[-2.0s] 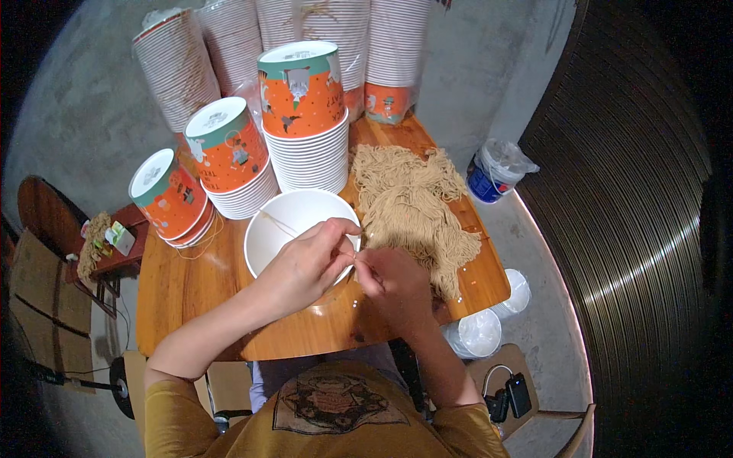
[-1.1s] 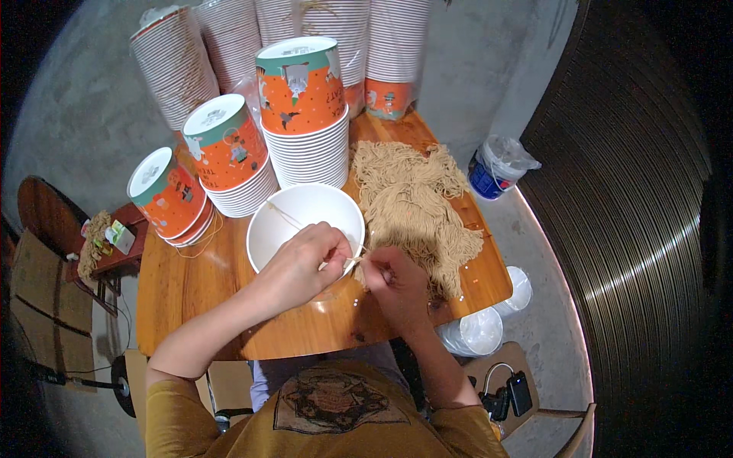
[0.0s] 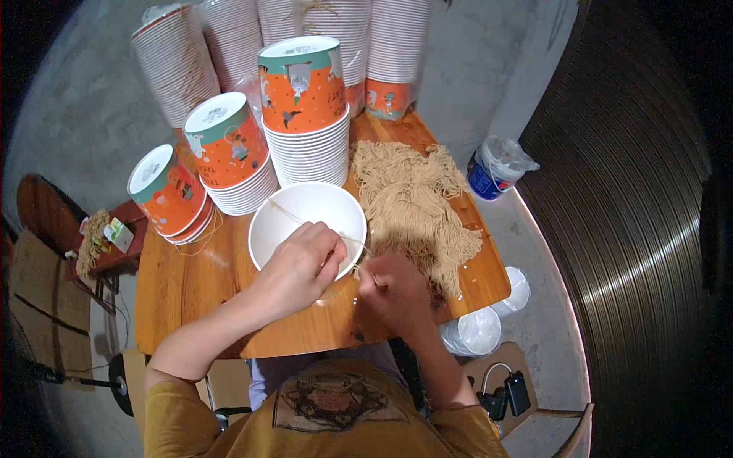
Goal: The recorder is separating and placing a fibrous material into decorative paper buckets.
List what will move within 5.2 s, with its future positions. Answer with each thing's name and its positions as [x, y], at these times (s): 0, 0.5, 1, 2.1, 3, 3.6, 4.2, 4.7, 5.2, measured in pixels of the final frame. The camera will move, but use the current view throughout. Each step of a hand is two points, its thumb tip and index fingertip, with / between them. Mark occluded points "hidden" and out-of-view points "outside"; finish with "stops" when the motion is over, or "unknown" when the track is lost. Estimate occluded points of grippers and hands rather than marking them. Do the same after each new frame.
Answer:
orange Halloween paper bucket: [306, 228] [301, 234] [305, 237] [257, 298] [154, 174] [172, 179] [196, 159] [199, 168] [179, 199]
orange Halloween paper bucket: [226, 141] [226, 141] [226, 141] [226, 141] [226, 141] [227, 164] [296, 176] [293, 166] [289, 162]
short stack of orange buckets with handles: [173, 195] [173, 195] [173, 195] [173, 195] [173, 195] [186, 212] [209, 190] [212, 198] [194, 227]
medium stack of orange buckets: [236, 176] [236, 176] [236, 176] [236, 176] [236, 176] [233, 201] [289, 216] [286, 210] [281, 206]
strand of tan twine: [357, 254] [330, 228] [298, 217] [257, 249] hidden hidden hidden hidden hidden
left hand: [336, 258]/[334, 254] [311, 294]/[307, 280] [303, 273]/[291, 271] [215, 275]/[212, 265] [140, 211]/[125, 185] [182, 214]/[145, 198] [203, 203]/[175, 185] [195, 163]/[186, 141] [159, 196]/[154, 199]
right hand: [360, 281]/[366, 271] [381, 256]/[378, 246] [314, 246]/[318, 242] [305, 272]/[298, 258] [187, 197]/[191, 203] [231, 153]/[238, 149] [318, 182]/[324, 175] [308, 165]/[315, 159] [306, 162]/[313, 153]

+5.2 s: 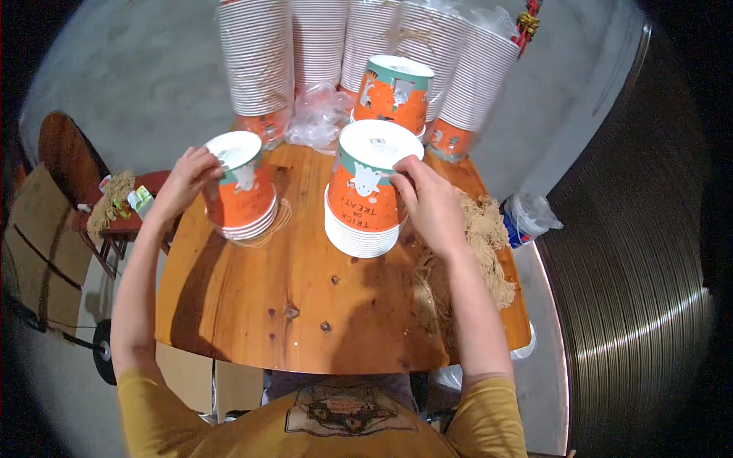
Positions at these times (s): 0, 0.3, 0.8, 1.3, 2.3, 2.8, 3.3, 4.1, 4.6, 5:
orange Halloween paper bucket: [237, 181] [206, 207] stops
orange Halloween paper bucket: [371, 175] [370, 171] [364, 155] [453, 164] [356, 252] [330, 247] [331, 250] [335, 253] [324, 247] [317, 250]
short stack of orange buckets with handles: [244, 215] [216, 241] stops
medium stack of orange buckets: [364, 215] [363, 211] [361, 224] [364, 173] stops
strand of tan twine: hidden hidden hidden hidden hidden hidden hidden hidden [352, 317] [349, 296]
left hand: [217, 172]/[210, 173] [172, 210]/[168, 205] [354, 250]/[353, 216] [396, 253]/[403, 222] [342, 309]/[353, 294] [316, 307]/[327, 289] [348, 308]/[356, 284] [332, 358]/[337, 346] [313, 308]/[320, 292] [335, 307]/[351, 275]
right hand: [398, 179]/[405, 172] [393, 168]/[398, 163] [378, 129]/[384, 125] [537, 208]/[534, 215] [435, 283]/[436, 278] [413, 284]/[415, 280] [362, 360]/[364, 355] [341, 358]/[341, 331] [351, 325]/[354, 321] [352, 303]/[358, 300]

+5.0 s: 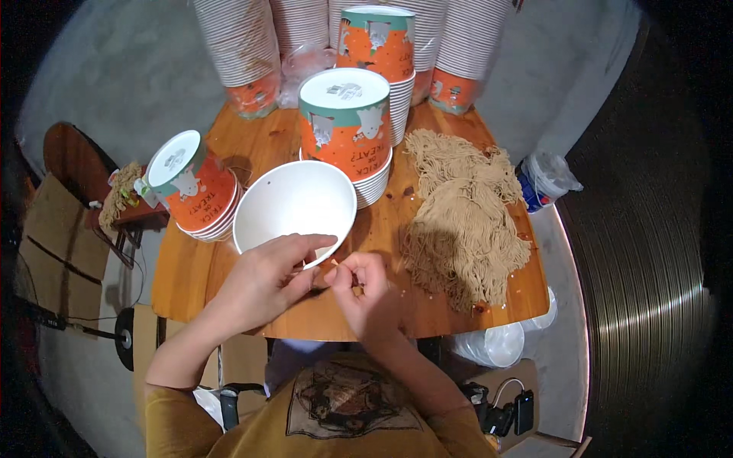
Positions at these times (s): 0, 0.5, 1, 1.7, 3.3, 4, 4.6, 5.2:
orange Halloween paper bucket: [294, 215] [298, 216] [300, 218] [301, 215] [315, 221] [325, 223] stops
strand of tan twine: [334, 263] [337, 260] [335, 266] [341, 251] [371, 231] [370, 245] [382, 253] [389, 256]
left hand: [313, 275]/[329, 240] [316, 274]/[332, 241] [323, 277]/[336, 242] [334, 251]/[330, 253] [360, 254]/[361, 253] [376, 249]/[378, 250] [366, 253]/[373, 236] [363, 255]/[384, 229]
right hand: [337, 270]/[343, 267] [339, 263]/[346, 259] [342, 265]/[347, 261] [343, 261]/[348, 257] [375, 188]/[360, 191] [358, 270]/[374, 267] [390, 253]/[394, 237] [380, 255]/[386, 254]

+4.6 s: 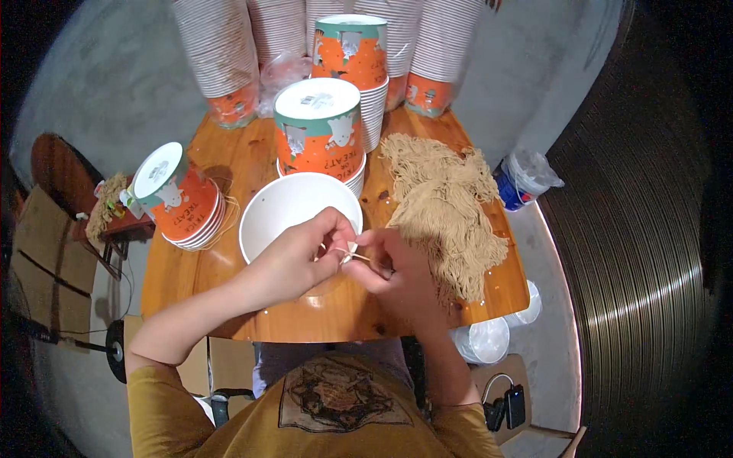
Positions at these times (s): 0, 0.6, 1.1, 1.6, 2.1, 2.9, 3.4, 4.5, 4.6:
left hand: [340, 256]/[347, 239] [338, 258]/[356, 233] [335, 258]/[333, 253] [339, 257]/[333, 251] [338, 257]/[330, 253] [343, 259]/[345, 234] [347, 252]/[345, 229] [352, 255]/[355, 238] [350, 253]/[353, 238]
right hand: [364, 256]/[367, 240] [355, 258]/[360, 256] [346, 262]/[357, 258] [346, 263]/[357, 263] [345, 268]/[354, 264] [357, 254]/[359, 253] [359, 259]/[366, 251] [367, 255]/[374, 256] [369, 254]/[377, 255]

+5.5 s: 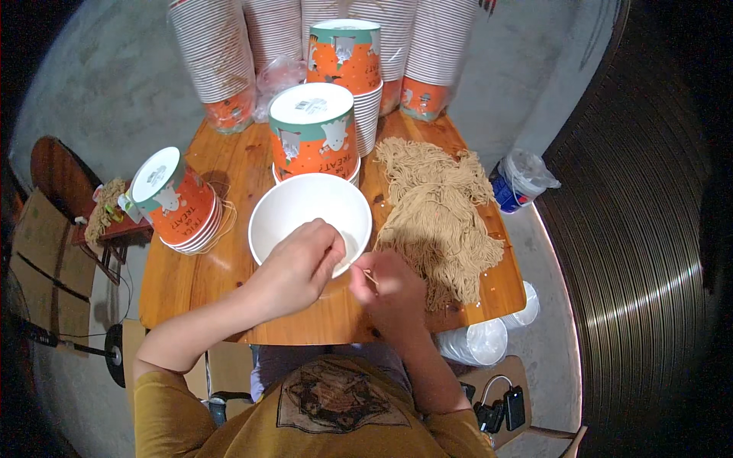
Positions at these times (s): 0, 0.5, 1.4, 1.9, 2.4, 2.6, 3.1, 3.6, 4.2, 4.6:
orange Halloween paper bucket: [309, 227] [313, 228] [357, 253] [353, 251] [295, 235] [293, 235] stops
strand of tan twine: [362, 270] [349, 270] [315, 254] [318, 254] [335, 215] [343, 222] [352, 210] [347, 222] [353, 220] [347, 218]
left hand: [339, 255]/[332, 254] [326, 285]/[317, 265] [300, 266]/[293, 260] [291, 298]/[299, 291] [232, 230]/[242, 217] [279, 245]/[281, 211] [328, 286]/[332, 262] [373, 283]/[365, 252] [348, 301]/[347, 296] [345, 283]/[341, 264]
right hand: [354, 272]/[362, 262] [381, 273]/[384, 264] [328, 247]/[340, 242] [335, 242]/[346, 236] [416, 200]/[408, 200] [403, 198]/[389, 198] [419, 192]/[402, 191] [396, 212]/[378, 213] [390, 236]/[390, 226] [356, 290]/[354, 271]

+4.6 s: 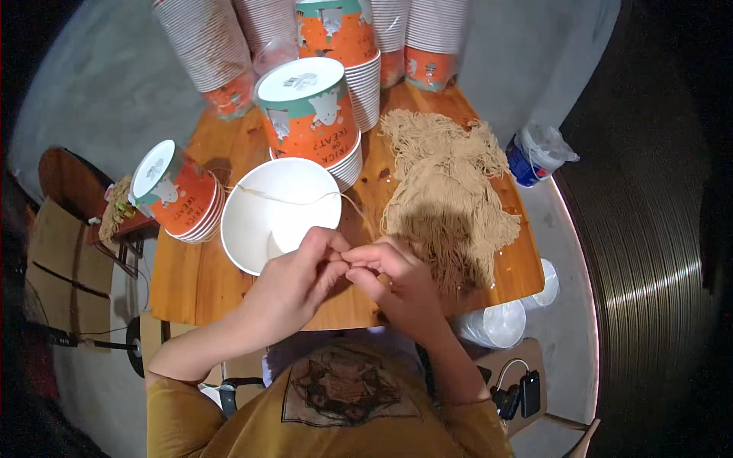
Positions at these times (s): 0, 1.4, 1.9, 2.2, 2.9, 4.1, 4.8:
orange Halloween paper bucket: [281, 218] [284, 213] [285, 212] [285, 213] [290, 218] [297, 218] [303, 216]
strand of tan twine: [341, 196] [336, 192] [335, 194] [337, 193] [339, 216] [343, 212] [367, 225]
left hand: [341, 267]/[336, 246] [317, 243]/[318, 237] [326, 221]/[318, 225] [335, 234]/[333, 223] [349, 226]/[346, 226] [358, 236]/[357, 236] [361, 228]/[364, 231]
right hand: [354, 274]/[353, 253] [342, 247]/[348, 246] [336, 241]/[340, 231] [340, 235]/[346, 229] [342, 215]/[339, 204] [355, 204]/[348, 198] [377, 239]/[381, 232]

